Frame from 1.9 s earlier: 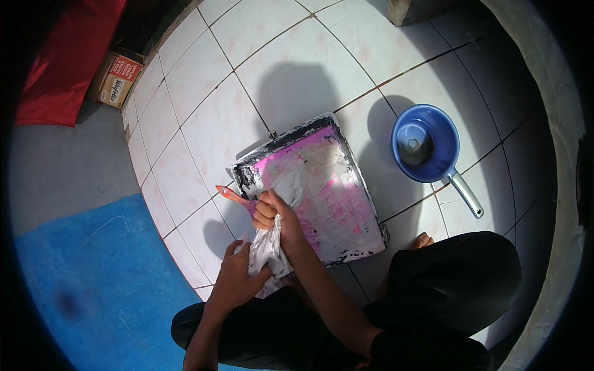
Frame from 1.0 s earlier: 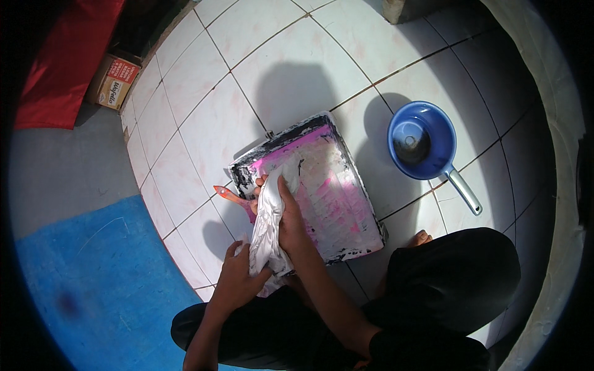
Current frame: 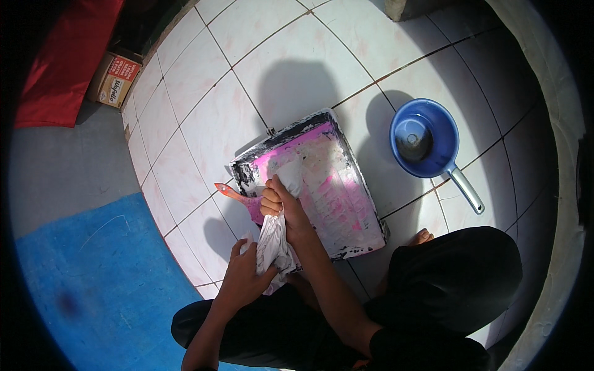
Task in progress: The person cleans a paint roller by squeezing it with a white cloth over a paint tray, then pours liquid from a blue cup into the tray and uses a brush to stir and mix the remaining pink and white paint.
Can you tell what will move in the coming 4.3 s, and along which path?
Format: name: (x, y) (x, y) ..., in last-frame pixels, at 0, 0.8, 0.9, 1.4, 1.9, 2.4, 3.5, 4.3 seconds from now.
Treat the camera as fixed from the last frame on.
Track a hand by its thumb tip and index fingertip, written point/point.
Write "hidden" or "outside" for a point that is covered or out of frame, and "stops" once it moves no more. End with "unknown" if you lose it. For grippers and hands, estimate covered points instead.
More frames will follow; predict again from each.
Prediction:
white crumpled cloth-like bag: (273, 232) (277, 231) (278, 230) (283, 233) (284, 233) (283, 232) (265, 223) (261, 226)
left hand: (272, 270)/(256, 244) (275, 270)/(260, 244) (276, 270)/(261, 245) (282, 272)/(263, 255) (281, 274)/(263, 255) (280, 271)/(262, 254) (265, 272)/(247, 253) (262, 268)/(242, 245)
right hand: (276, 177)/(271, 188) (281, 176)/(284, 191) (282, 176)/(284, 192) (291, 182)/(289, 195) (298, 185)/(296, 200) (297, 184)/(296, 198) (269, 178)/(259, 177) (269, 168)/(272, 180)

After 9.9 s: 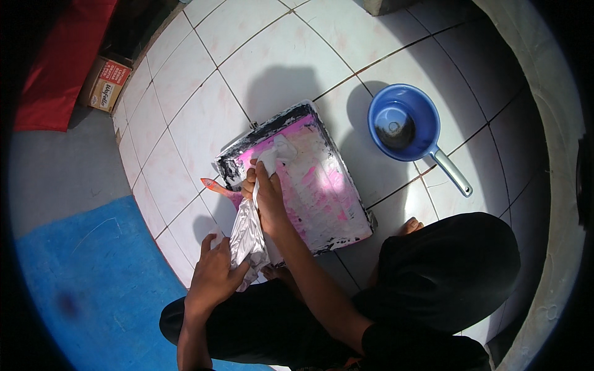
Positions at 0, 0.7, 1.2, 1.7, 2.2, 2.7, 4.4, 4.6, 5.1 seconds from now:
white crumpled cloth-like bag: (247, 219) (246, 217) (245, 213) (246, 215) (247, 214) (247, 214) (233, 221) (226, 222) (221, 226)
left hand: (246, 264)/(228, 242) (244, 263)/(226, 239) (243, 263)/(224, 239) (243, 259)/(222, 236) (244, 259)/(226, 236) (245, 261)/(226, 237) (227, 260)/(224, 242) (222, 261)/(220, 247) (215, 259)/(213, 248)
right hand: (259, 162)/(250, 164) (261, 156)/(255, 166) (271, 157)/(254, 152) (273, 154)/(260, 151) (272, 152)/(265, 157) (270, 150)/(261, 162) (231, 240)/(211, 201) (218, 241)/(208, 205) (221, 260)/(202, 206)

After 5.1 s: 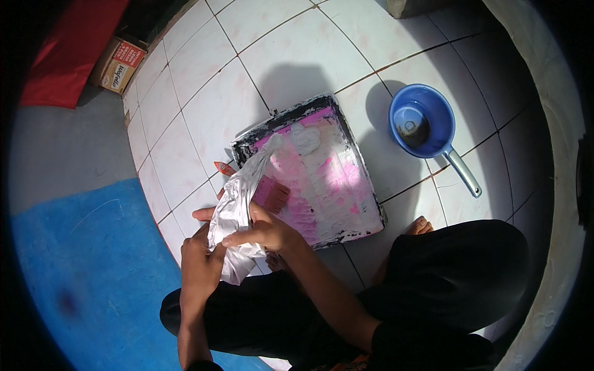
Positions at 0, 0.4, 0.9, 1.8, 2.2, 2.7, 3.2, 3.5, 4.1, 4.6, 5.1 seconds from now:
white crumpled cloth-like bag: (234, 210) (235, 206) (239, 203) (249, 214) (256, 220) (258, 215) (256, 210) (260, 211) (254, 205) (261, 209) (260, 207)
left hand: (225, 243)/(222, 232) (229, 241)/(224, 221) (236, 242)/(224, 231) (242, 244)/(231, 227) (248, 242)/(234, 224) (251, 242)/(237, 226) (248, 245)/(234, 226) (251, 246)/(236, 228) (248, 244)/(233, 227) (250, 249)/(235, 232) (252, 245)/(236, 225)
right hand: (233, 244)/(216, 188) (234, 222)/(220, 197) (232, 208)/(223, 195) (240, 178)/(232, 183) (256, 165)/(245, 181) (270, 160)/(266, 178) (274, 153)/(269, 175) (283, 153)/(279, 175) (280, 150)/(271, 164) (280, 149)/(280, 165) (281, 140)/(280, 164)

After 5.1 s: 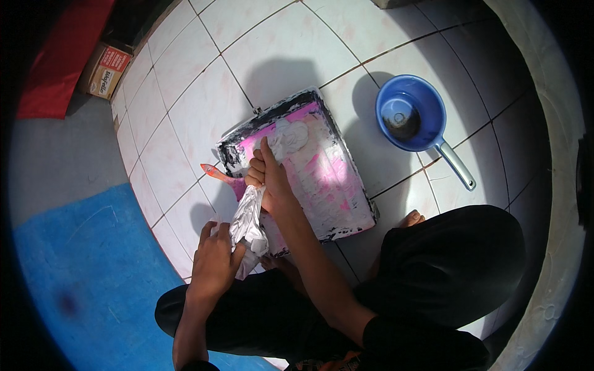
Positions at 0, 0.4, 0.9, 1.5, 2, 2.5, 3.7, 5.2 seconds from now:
white crumpled cloth-like bag: (248, 208) (246, 202) (246, 201) (247, 200) (245, 196) (247, 199) (252, 200) (257, 196)
left hand: (242, 246)/(225, 227) (237, 247)/(223, 229) (239, 243)/(223, 226) (239, 240)/(223, 223) (236, 236)/(222, 218) (237, 238)/(221, 221) (242, 239)/(226, 221) (243, 242)/(229, 222)
right hand: (267, 138)/(267, 162) (269, 136)/(261, 148) (270, 130)/(265, 152) unknown

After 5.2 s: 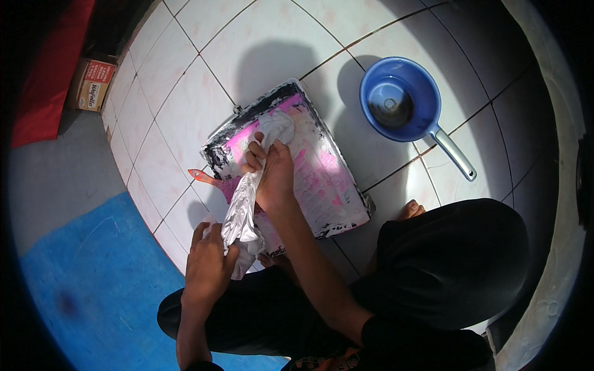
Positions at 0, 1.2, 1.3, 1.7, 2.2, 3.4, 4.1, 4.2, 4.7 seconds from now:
white crumpled cloth-like bag: (244, 199) (222, 205) (221, 208) (221, 207) (224, 200) (231, 213) (237, 220) (231, 219) (236, 225)
left hand: (234, 247)/(220, 227) (218, 238)/(214, 226) (214, 238)/(210, 225) (212, 234)/(211, 225) (217, 231)/(202, 216) (250, 257)/(222, 229) (246, 255)/(217, 223) (245, 255)/(218, 224) (248, 254)/(220, 230)
right hand: (274, 137)/(260, 135) (234, 230)/(203, 191) (234, 245)/(202, 202) (226, 232)/(199, 199) (227, 216)/(208, 198) (239, 189)/(216, 195) (229, 184)/(219, 189) (229, 179)/(230, 195) (245, 165)/(246, 191)

